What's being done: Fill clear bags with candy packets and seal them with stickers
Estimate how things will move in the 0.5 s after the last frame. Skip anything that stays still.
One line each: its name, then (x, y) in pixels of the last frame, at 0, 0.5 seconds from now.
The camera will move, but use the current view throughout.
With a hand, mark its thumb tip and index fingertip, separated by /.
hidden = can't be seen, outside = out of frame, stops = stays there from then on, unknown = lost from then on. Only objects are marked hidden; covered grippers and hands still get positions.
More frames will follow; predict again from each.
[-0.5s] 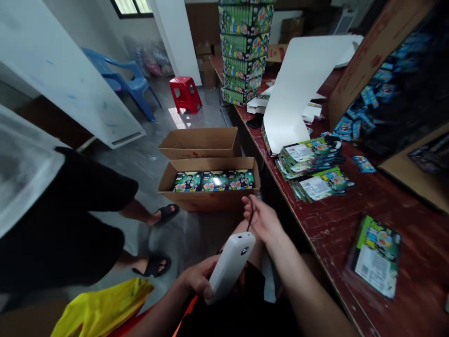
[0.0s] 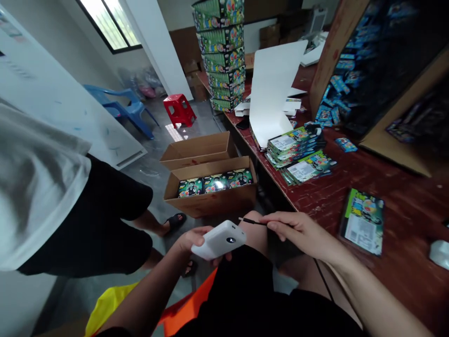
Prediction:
white power bank: (219, 241) (226, 248)
black charging cable: (254, 223) (256, 244)
left hand: (203, 241)/(229, 245) (212, 246)/(230, 256)
right hand: (271, 224)/(259, 222) (271, 244)/(254, 237)

